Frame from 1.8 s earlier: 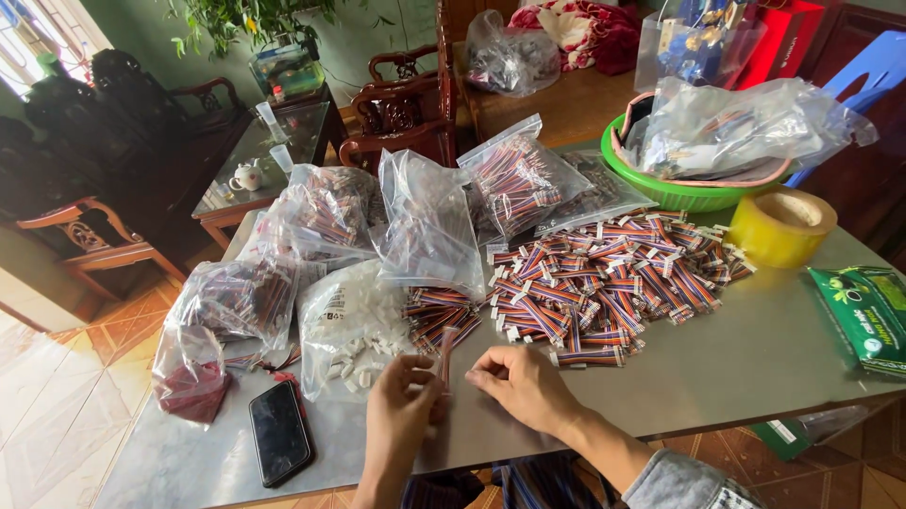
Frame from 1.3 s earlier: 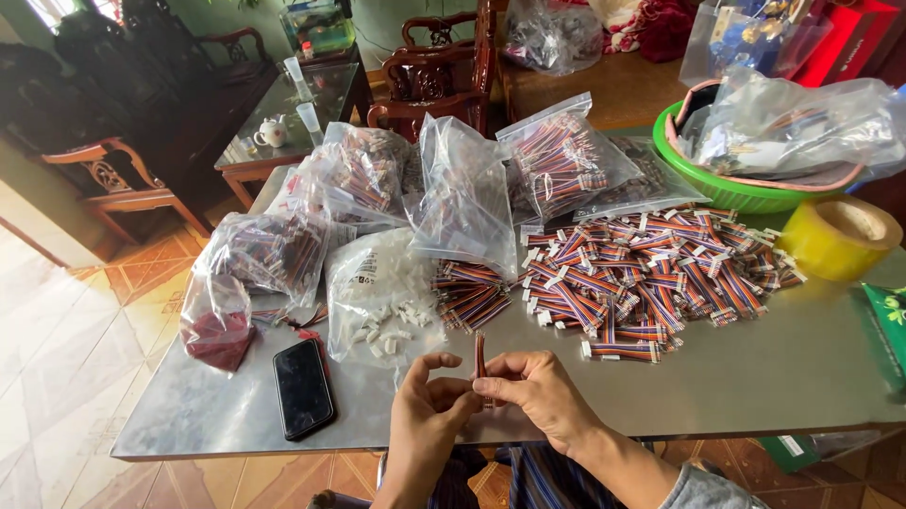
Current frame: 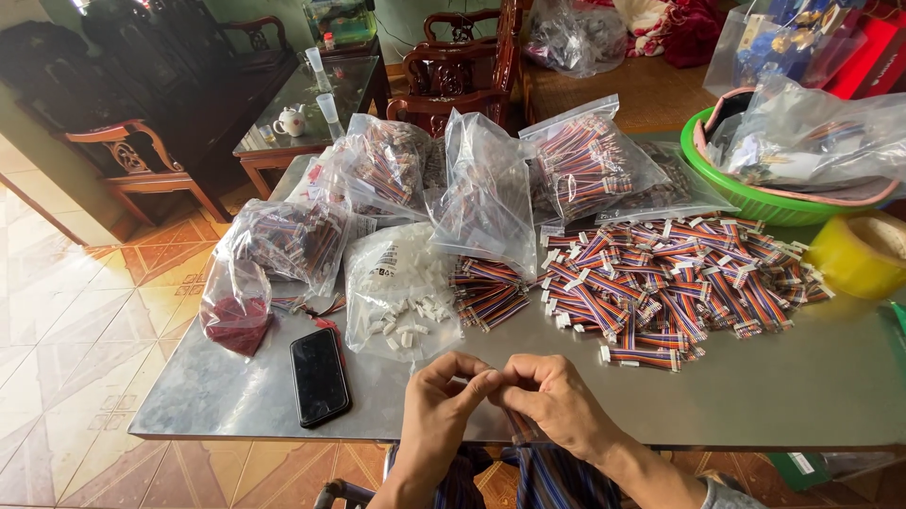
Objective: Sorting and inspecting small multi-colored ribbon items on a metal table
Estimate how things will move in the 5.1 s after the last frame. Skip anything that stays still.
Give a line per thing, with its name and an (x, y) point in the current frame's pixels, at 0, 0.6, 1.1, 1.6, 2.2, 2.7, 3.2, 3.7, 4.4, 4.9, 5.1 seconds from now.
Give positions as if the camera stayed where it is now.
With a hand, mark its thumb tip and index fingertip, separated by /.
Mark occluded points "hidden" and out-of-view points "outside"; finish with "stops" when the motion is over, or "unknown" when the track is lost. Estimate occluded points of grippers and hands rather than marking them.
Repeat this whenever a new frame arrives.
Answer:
multi-colored ribbon cable: (510, 403) (501, 367) (511, 359) (501, 367) (504, 367) (511, 374) (503, 373) (502, 375) (499, 371) (496, 369) (496, 378)
small white plastic connector: hidden (421, 327) (472, 349) (484, 355) (488, 360) (498, 369) (493, 369) (493, 371) (491, 366) stops
left hand: (500, 373)/(495, 380) (428, 336)/(425, 318) (470, 351)/(476, 350) (477, 355)/(483, 347) (484, 359)/(491, 353) (493, 375)/(497, 360) (490, 372)/(495, 361) (488, 374)/(496, 362) (485, 369)/(494, 360) (483, 356)/(487, 378) (486, 361)/(489, 380)
right hand: (491, 390)/(499, 405) (493, 364)/(494, 375) (500, 358)/(504, 372) (499, 363)/(495, 375) (501, 363)/(506, 381) (509, 373)/(515, 386) (500, 370)/(502, 383) (500, 377)/(505, 390) (501, 372)/(504, 382) (496, 366)/(497, 380) (491, 368)/(497, 383)

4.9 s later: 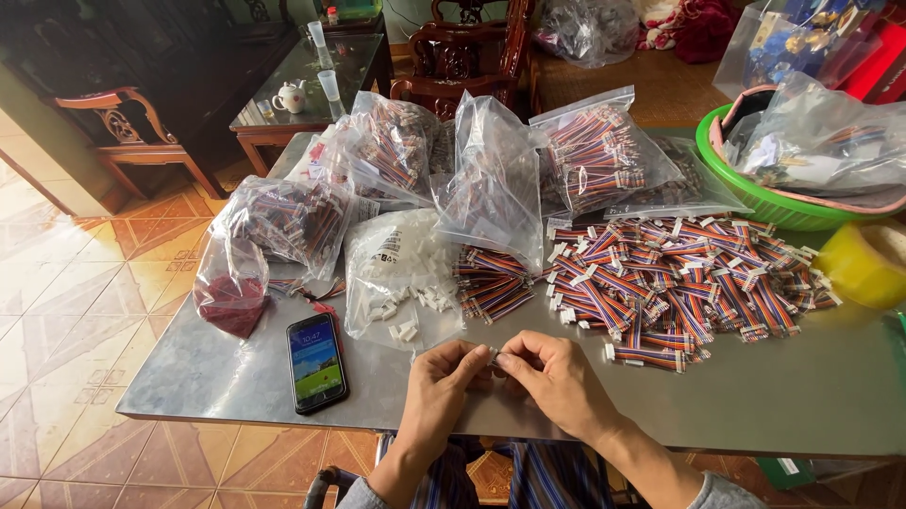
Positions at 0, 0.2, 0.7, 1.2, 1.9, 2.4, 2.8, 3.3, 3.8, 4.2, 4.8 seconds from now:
multi-colored ribbon cable: (501, 362) (501, 371) (505, 385) (504, 386) (505, 389) hidden hidden hidden hidden hidden hidden
multi-colored ribbon cable: hidden hidden hidden hidden hidden (519, 311) (510, 309) (513, 356) (508, 367) (506, 391) (501, 388)
left hand: (488, 348)/(491, 370) (491, 353)/(492, 373) (485, 345)/(486, 369) (485, 343)/(489, 367) (487, 343)/(490, 365) (506, 326)/(495, 322) (478, 335)/(492, 325) (514, 382)/(493, 347) (508, 395)/(495, 343) (490, 358)/(493, 352) (490, 356)/(487, 367)
right hand: (500, 359)/(501, 373) (496, 361)/(501, 376) (491, 365)/(499, 380) (491, 357)/(498, 375) (494, 357)/(505, 379) (558, 340)/(566, 345) (547, 355)/(554, 339) (505, 371)/(503, 374) (498, 364)/(500, 363) (489, 374)/(495, 382) (487, 370)/(493, 388)

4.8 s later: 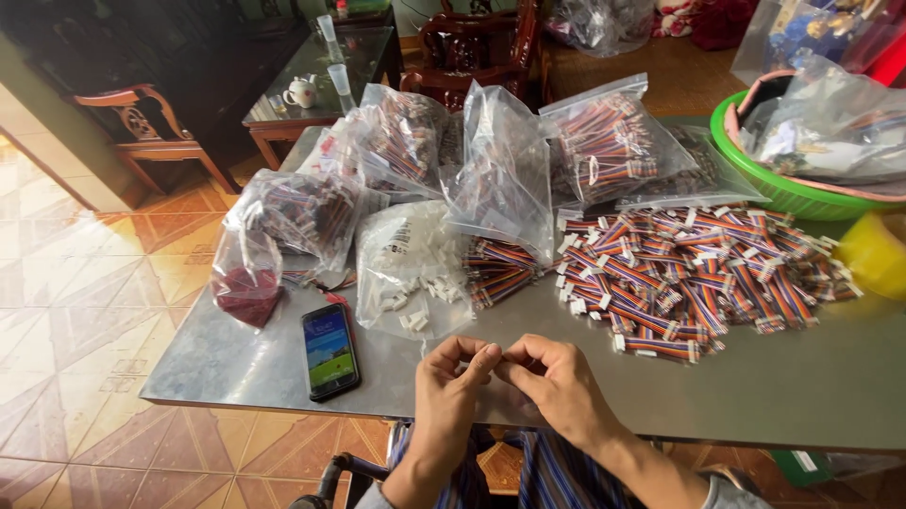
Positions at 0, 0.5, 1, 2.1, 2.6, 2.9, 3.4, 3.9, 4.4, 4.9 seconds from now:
multi-colored ribbon cable: (510, 379) (518, 352) (519, 344) (515, 353) (522, 356) (524, 363) (511, 357) stops
small white plastic connector: hidden hidden (457, 322) (495, 342) (503, 350) (510, 357) (498, 351) stops
left hand: (498, 348)/(495, 358) (426, 327)/(415, 321) (460, 332)/(460, 324) (488, 337)/(498, 332) (495, 349)/(505, 338) stops
right hand: (496, 362)/(502, 380) (507, 347)/(506, 360) (511, 341)/(512, 355) (511, 350)/(511, 359) (515, 352)/(519, 372) (518, 361)/(519, 374) (513, 354)/(520, 370) (509, 355)/(515, 370) (508, 361)/(511, 373) (507, 354)/(507, 365)

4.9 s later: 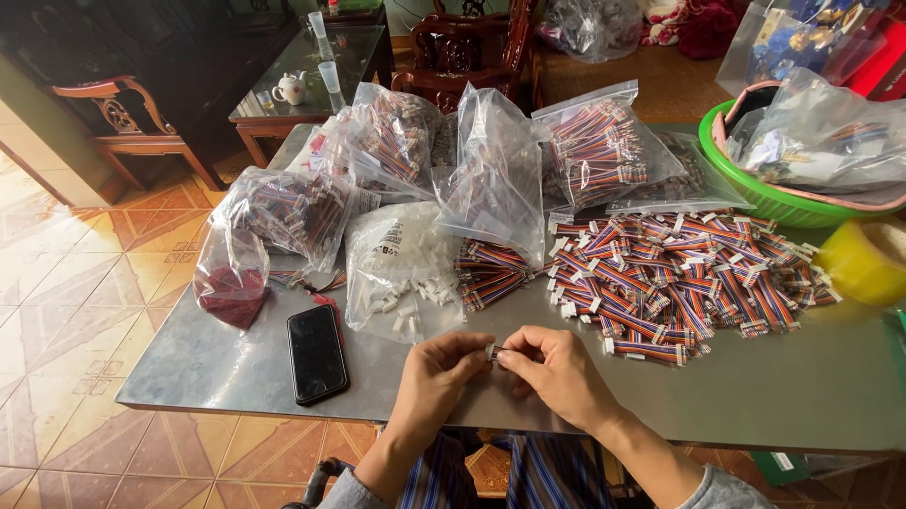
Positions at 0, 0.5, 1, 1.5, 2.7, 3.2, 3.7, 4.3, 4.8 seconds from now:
multi-colored ribbon cable: (505, 355) (506, 372) (510, 378) (586, 320) (557, 316) stops
multi-colored ribbon cable: hidden hidden hidden hidden (494, 345) (510, 370) (505, 380) (497, 355) (513, 346)
small white plastic connector: (491, 352) (492, 349) (492, 345) (560, 308) (537, 308) stops
left hand: (486, 354)/(493, 341) (487, 346)/(491, 365) (484, 339)/(486, 362) (503, 330)/(498, 305) (490, 369)/(470, 323) (502, 379)/(503, 340) (492, 354)/(487, 365) (420, 320)/(404, 318) (468, 336)/(470, 327)
right hand: (499, 355)/(499, 366) (495, 351)/(496, 368) (492, 356)/(498, 372) (560, 314)/(571, 305) (484, 368)/(484, 364) (498, 354)/(502, 359) (490, 369)/(488, 384) (488, 353)/(490, 364) (503, 345)/(501, 355)

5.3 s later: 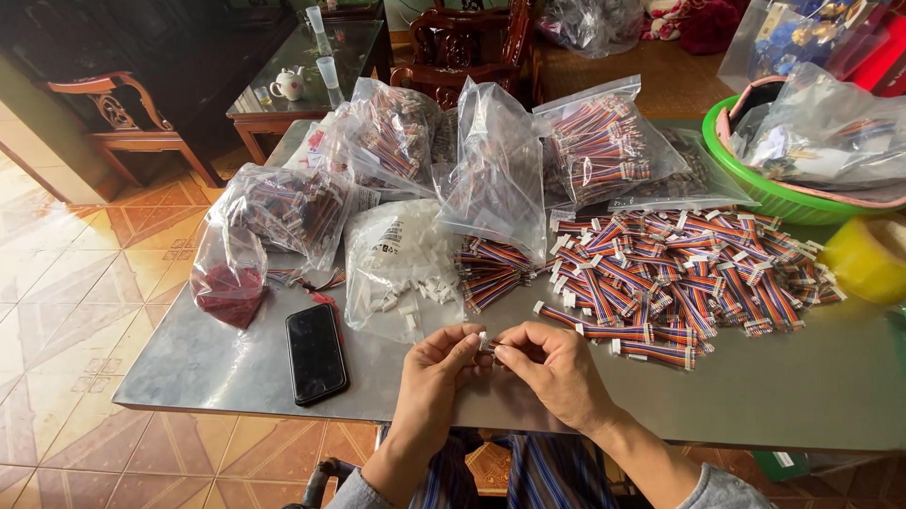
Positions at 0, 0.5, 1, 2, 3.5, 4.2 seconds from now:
multi-colored ribbon cable: (504, 349) (508, 350) (515, 362) (507, 358) (502, 376) (508, 385)
small white plastic connector: (483, 339) (488, 343) (500, 355) (495, 354) (490, 350) hidden
left hand: (478, 337)/(481, 333) (482, 340)/(488, 337) (493, 360)/(496, 346) (490, 355)/(497, 348) (486, 344)/(486, 369) (484, 341)/(488, 362)
right hand: (499, 349)/(495, 359) (502, 348)/(505, 366) (512, 359)/(515, 372) (503, 356)/(509, 369) (493, 350)/(496, 369) (487, 355)/(496, 375)

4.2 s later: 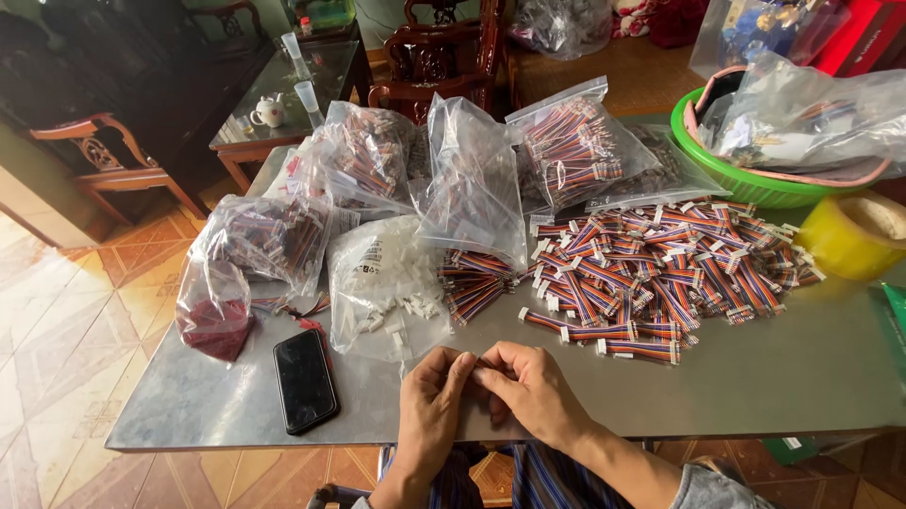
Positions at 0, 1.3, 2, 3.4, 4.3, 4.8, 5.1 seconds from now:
multi-colored ribbon cable: (494, 397) (525, 333) stops
multi-colored ribbon cable: hidden (472, 348) (498, 380) (482, 360) (490, 354) stops
left hand: (469, 355)/(475, 376) (471, 376)/(455, 336) (487, 380)/(481, 336) (427, 340)/(400, 334) (476, 359)/(469, 353) (462, 347)/(470, 341) (465, 349)/(472, 341)
right hand: (473, 369)/(483, 388) (468, 376)/(473, 373) (486, 361)/(491, 370) (478, 362)/(483, 376) (487, 355)/(484, 367) (489, 356)/(487, 370) (487, 358)/(488, 372)

